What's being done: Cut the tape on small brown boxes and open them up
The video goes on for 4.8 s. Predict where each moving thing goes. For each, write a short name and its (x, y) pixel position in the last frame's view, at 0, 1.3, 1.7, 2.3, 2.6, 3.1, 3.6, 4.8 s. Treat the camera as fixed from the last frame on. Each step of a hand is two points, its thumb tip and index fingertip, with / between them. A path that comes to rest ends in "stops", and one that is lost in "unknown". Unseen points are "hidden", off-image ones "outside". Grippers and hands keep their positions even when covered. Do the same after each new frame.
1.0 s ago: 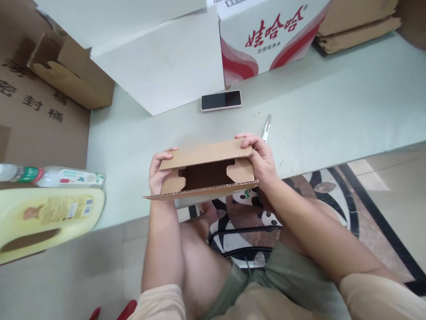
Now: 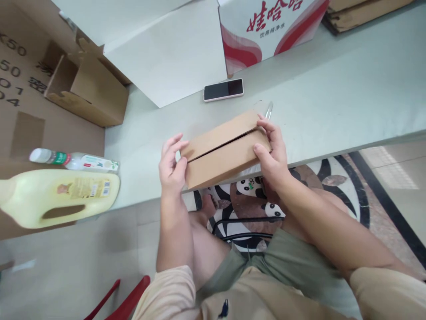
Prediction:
small brown cardboard box: (224, 149) (209, 132) (204, 151) (204, 151) (206, 150) (206, 150) (202, 147) (207, 149)
white utility knife: (268, 112) (268, 112) (268, 112) (258, 130) (263, 130) (267, 145) (221, 183) (249, 204)
right hand: (254, 146)/(256, 123) (238, 139)/(228, 137) (238, 139)/(230, 134) (262, 145)/(264, 131) (261, 134)/(253, 128) (262, 133)/(255, 129) (216, 176)/(205, 171) (224, 184)/(215, 188)

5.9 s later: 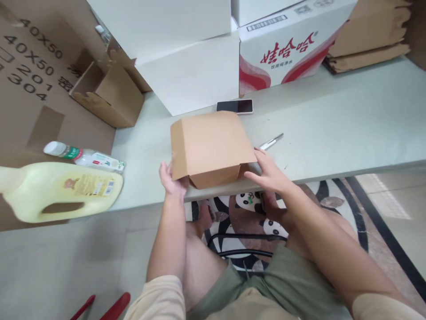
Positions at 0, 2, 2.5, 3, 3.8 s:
small brown cardboard box: (213, 148) (220, 154) outside (343, 53) (343, 53)
left hand: (172, 159)/(184, 156) (167, 152)/(179, 152) (186, 156)/(192, 158) (190, 147)/(197, 151) (149, 163)/(155, 169)
right hand: (243, 173)/(240, 155) (263, 157)/(266, 158) outside (367, 96)/(339, 113) (169, 131)/(172, 134)

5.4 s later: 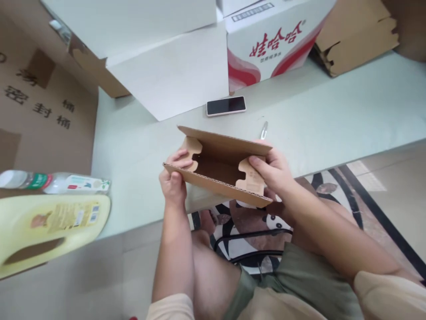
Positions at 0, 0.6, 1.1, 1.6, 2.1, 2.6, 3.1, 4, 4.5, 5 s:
small brown cardboard box: (220, 167) (198, 172) (202, 143) (230, 158) (218, 179) (225, 167) (233, 159) (233, 159) (220, 165) (209, 164)
white utility knife: (264, 132) (264, 132) (264, 132) (264, 132) (264, 132) (269, 146) (289, 195) (277, 209) (278, 148) (275, 168)
left hand: (172, 173)/(189, 164) (154, 159)/(158, 154) (168, 165)/(199, 163) unknown
right hand: (247, 157)/(243, 148) (254, 165)/(250, 142) (232, 186)/(233, 145) (245, 179)/(233, 151) (240, 163)/(235, 149) (274, 159)/(269, 152) (280, 202)/(261, 190) (263, 203)/(249, 202) (268, 161)/(269, 141) (251, 188)/(243, 160)

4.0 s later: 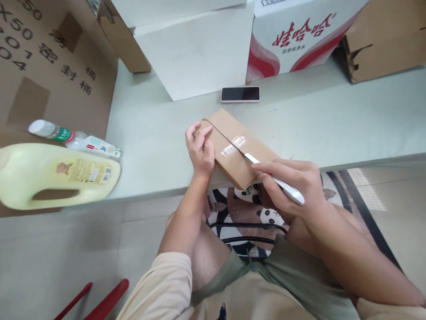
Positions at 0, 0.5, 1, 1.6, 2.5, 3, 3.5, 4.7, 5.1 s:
small brown cardboard box: (238, 148) (229, 150) (221, 148) (219, 120) (237, 141) (227, 151) (221, 143) (259, 124) (244, 128)
white utility knife: (274, 179) (283, 139) (268, 145) stops
left hand: (207, 140)/(210, 128) (195, 140)/(198, 128) (191, 144)/(190, 139) (192, 150)/(182, 134) unknown
right hand: (262, 175)/(250, 173) (272, 150)/(276, 132) (252, 171)/(249, 145) (249, 159)/(259, 125) (291, 131)/(283, 141) (297, 127)/(284, 145) (277, 139)/(275, 130) unknown

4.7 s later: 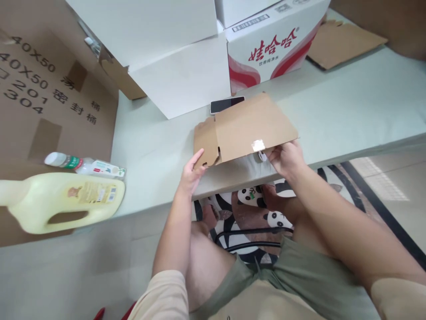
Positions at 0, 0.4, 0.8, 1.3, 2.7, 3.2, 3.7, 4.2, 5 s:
small brown cardboard box: (245, 131) (231, 136) (313, 103) hidden hidden hidden hidden hidden hidden
white utility knife: (262, 156) (262, 156) (262, 156) (262, 156) (262, 156) (262, 156) (234, 157) (173, 143) (132, 107)
left hand: (204, 163)/(201, 151) (190, 164)/(183, 151) (184, 155)/(186, 150) (192, 155)/(195, 152) (192, 167)/(194, 164) (188, 157)/(193, 161) (172, 160)/(168, 174) (165, 162)/(164, 175) (148, 157)/(155, 162)

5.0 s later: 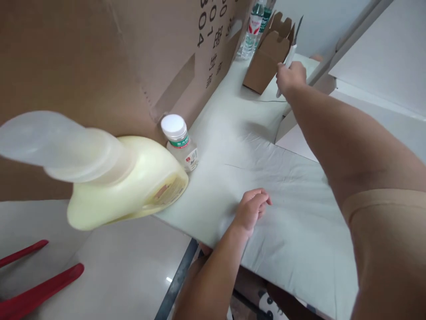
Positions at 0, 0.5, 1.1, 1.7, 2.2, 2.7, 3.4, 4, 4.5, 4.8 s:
small brown cardboard box: (268, 58) (268, 58) (268, 58) (277, 111) (289, 175) (341, 266) (333, 258) (334, 267) (339, 259) (334, 254)
white utility knife: (291, 114) (275, 74) (273, 71) (345, 128) outside outside outside outside outside outside
left hand: (270, 196)/(268, 205) (261, 197)/(261, 208) (263, 196)/(263, 207) (243, 179)/(246, 190) (236, 232)/(229, 200) outside/(345, 268) outside/(337, 281) outside/(347, 293) (423, 319)/(371, 253) (377, 271)/(361, 248)

